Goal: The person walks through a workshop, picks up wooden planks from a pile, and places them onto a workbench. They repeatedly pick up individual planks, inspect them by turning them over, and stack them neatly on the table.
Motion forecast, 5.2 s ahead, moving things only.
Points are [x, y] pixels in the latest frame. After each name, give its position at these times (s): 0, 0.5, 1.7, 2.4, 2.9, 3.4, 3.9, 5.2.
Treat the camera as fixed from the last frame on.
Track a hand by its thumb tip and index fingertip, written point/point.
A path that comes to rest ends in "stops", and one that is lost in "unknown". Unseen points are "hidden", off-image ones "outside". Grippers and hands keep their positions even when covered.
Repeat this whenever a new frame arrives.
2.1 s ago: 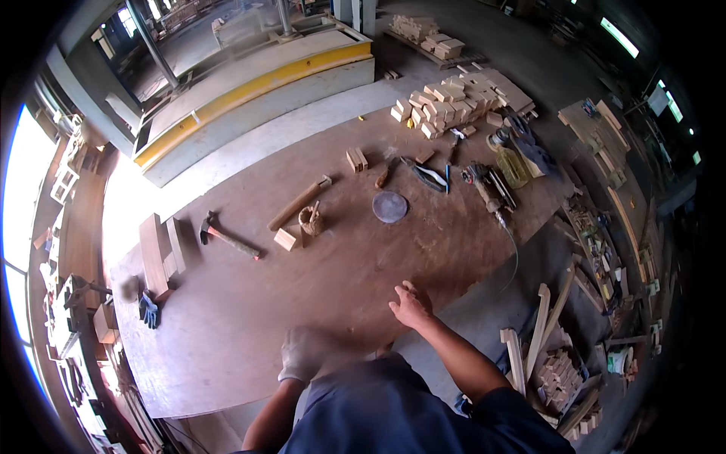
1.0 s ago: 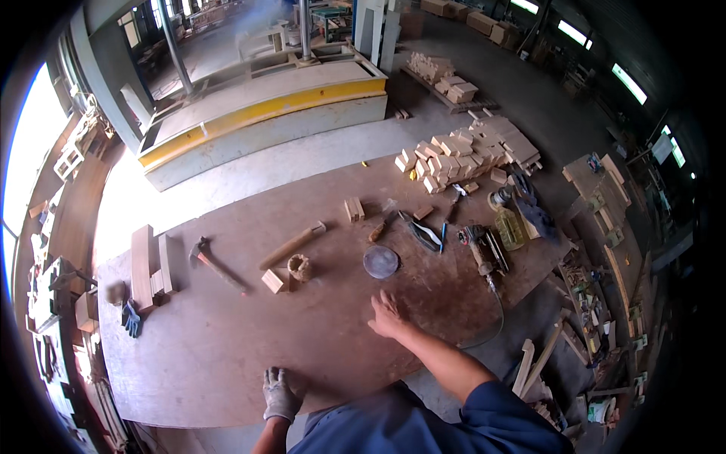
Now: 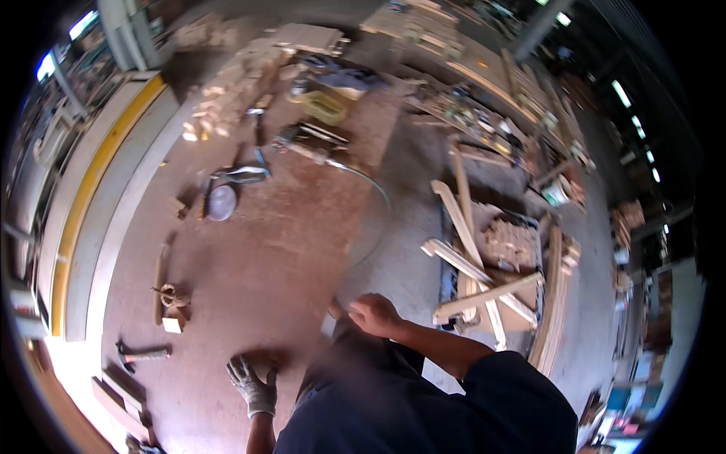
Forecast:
left hand: [273, 374]/[241, 356] [280, 356]/[258, 338] [389, 338]/[389, 336] [438, 390]/[432, 384] [456, 403]/[452, 403] [514, 426]/[512, 426] [499, 426]/[498, 422] [521, 433]/[519, 434]
right hand: [352, 317]/[354, 308] [420, 374]/[423, 379] outside outside outside outside outside [553, 440]/[552, 441]

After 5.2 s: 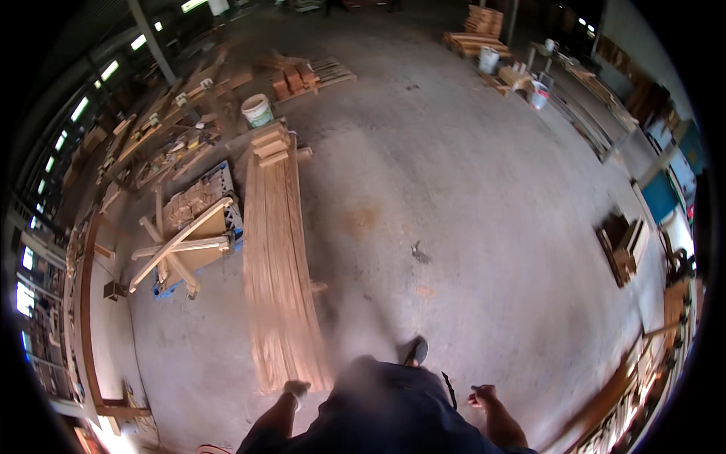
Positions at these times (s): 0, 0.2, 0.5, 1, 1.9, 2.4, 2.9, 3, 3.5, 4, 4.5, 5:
left hand: [306, 388]/[303, 390] [339, 402]/[339, 401] [356, 381]/[356, 384] [313, 264]/[314, 266] [349, 262]/[349, 268] [308, 211]/[308, 213] [312, 227]/[314, 228] [318, 229]/[321, 228] [318, 203]/[320, 201] [306, 189]/[309, 190] [321, 200]/[321, 203] [324, 159]/[326, 165]
right hand: [473, 383]/[472, 387] [487, 313]/[489, 319] [455, 267]/[458, 271] [443, 245]/[447, 249] [383, 156]/[387, 159] [375, 147]/[380, 149] [350, 139]/[356, 140] [345, 136]/[351, 137] [330, 125]/[334, 126] [325, 118]/[330, 120] [321, 111]/[325, 112] [315, 119]/[319, 120]

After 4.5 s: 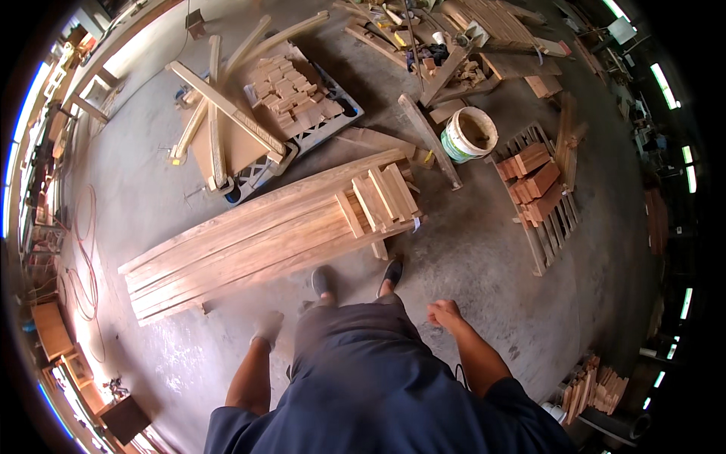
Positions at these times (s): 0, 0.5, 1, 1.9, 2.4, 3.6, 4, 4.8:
bundle of short wooden planks: [385, 194] [385, 194] [385, 194] [383, 186] [376, 231] [335, 298] [335, 295] [263, 323]
pair of short wooden planks: [400, 191] [400, 191] [400, 191] [400, 191] [400, 191] [397, 198] [399, 195] [452, 322]
left hand: [280, 316]/[280, 313] [318, 332]/[314, 332] [341, 322]/[324, 315] [343, 316]/[325, 307] [361, 289]/[347, 280] [318, 307]/[333, 309] [318, 301]/[332, 303] [271, 323]/[256, 312]
right hand: [427, 306]/[428, 310] [427, 282]/[429, 286] [407, 257]/[418, 254] [386, 215]/[408, 189] [380, 257]/[379, 248] [401, 233]/[419, 211] [408, 225]/[421, 211] [455, 320]/[467, 315]

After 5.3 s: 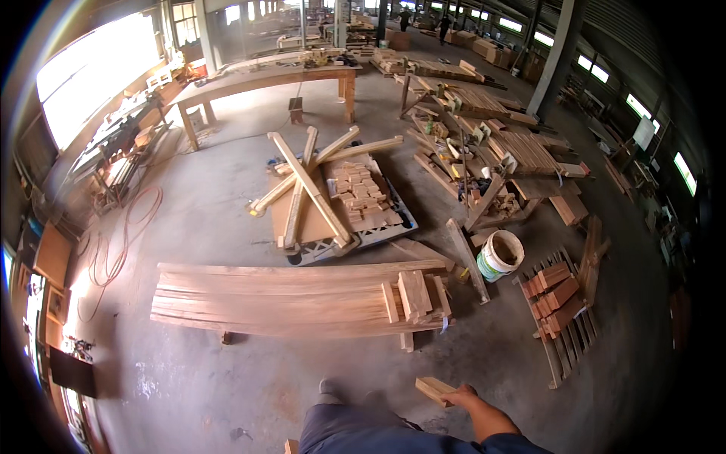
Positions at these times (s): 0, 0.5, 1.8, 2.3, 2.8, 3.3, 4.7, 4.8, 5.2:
bundle of short wooden planks: [292, 446] outside [158, 432] [92, 368] [89, 326] [91, 290] [131, 198] [135, 192] [148, 143]
pair of short wooden planks: [438, 392] [400, 419] [191, 328] [162, 341] [135, 301] [140, 260] [181, 176] [177, 173] [192, 150]
left hand: [301, 421]/[289, 416] [251, 450]/[245, 446] [171, 433]/[176, 440] [107, 376]/[108, 379] [99, 333]/[99, 335] [103, 295]/[104, 300] [136, 208]/[134, 216] [139, 202]/[137, 210] [151, 152]/[149, 154]
right hand: [443, 400]/[456, 397] [409, 418]/[427, 411] [200, 330]/[213, 327] [177, 350]/[188, 350] [147, 312]/[160, 315] [149, 273]/[159, 276] [188, 188]/[195, 194] [185, 185]/[192, 191] [189, 181]/[191, 185]

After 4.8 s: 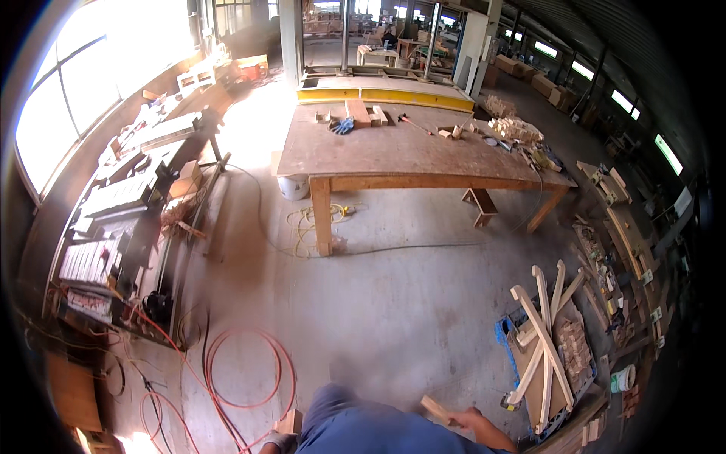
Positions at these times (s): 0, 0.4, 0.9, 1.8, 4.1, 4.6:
bundle of short wooden planks: [289, 424] [288, 315] [333, 233] [374, 140] [413, 144] [413, 144]
pair of short wooden planks: [439, 411] [442, 352] [441, 280] [413, 168] [415, 141] [415, 141]
left hand: [299, 430]/[285, 430] [300, 336]/[276, 320] [335, 264]/[307, 245] [367, 168]/[361, 150] [391, 157]/[389, 159] [394, 156]/[394, 150]
right hand: [447, 417]/[458, 422] [448, 408]/[454, 413] [449, 296]/[455, 306] [421, 190]/[433, 180] [439, 166]/[444, 164] [443, 162]/[446, 150]

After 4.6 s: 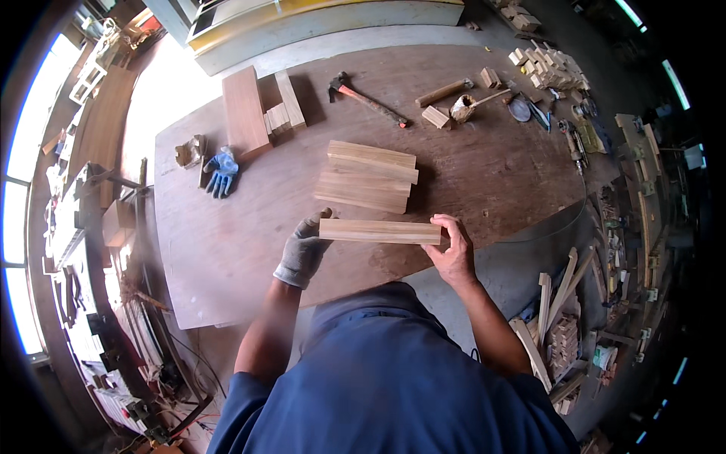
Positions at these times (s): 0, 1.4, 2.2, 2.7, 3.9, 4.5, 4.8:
short wooden plank: [380, 232] [374, 216] [364, 227] [363, 225] [354, 224] stops
short wooden plank: [361, 196] [361, 196] [361, 196] [361, 196] [366, 190] [373, 185] [373, 192]
left hand: [328, 240]/[327, 217] [320, 219]/[324, 245] [313, 239]/[312, 227] [313, 233]/[307, 225] [320, 200]/[321, 193] [314, 188]/[322, 196] [313, 192]/[324, 204]
right hand: [429, 243]/[438, 221] [427, 216]/[425, 237] [393, 241]/[398, 232] [388, 243]/[395, 238] [394, 211]/[398, 207] [432, 185]/[433, 183] [435, 185]/[433, 189]

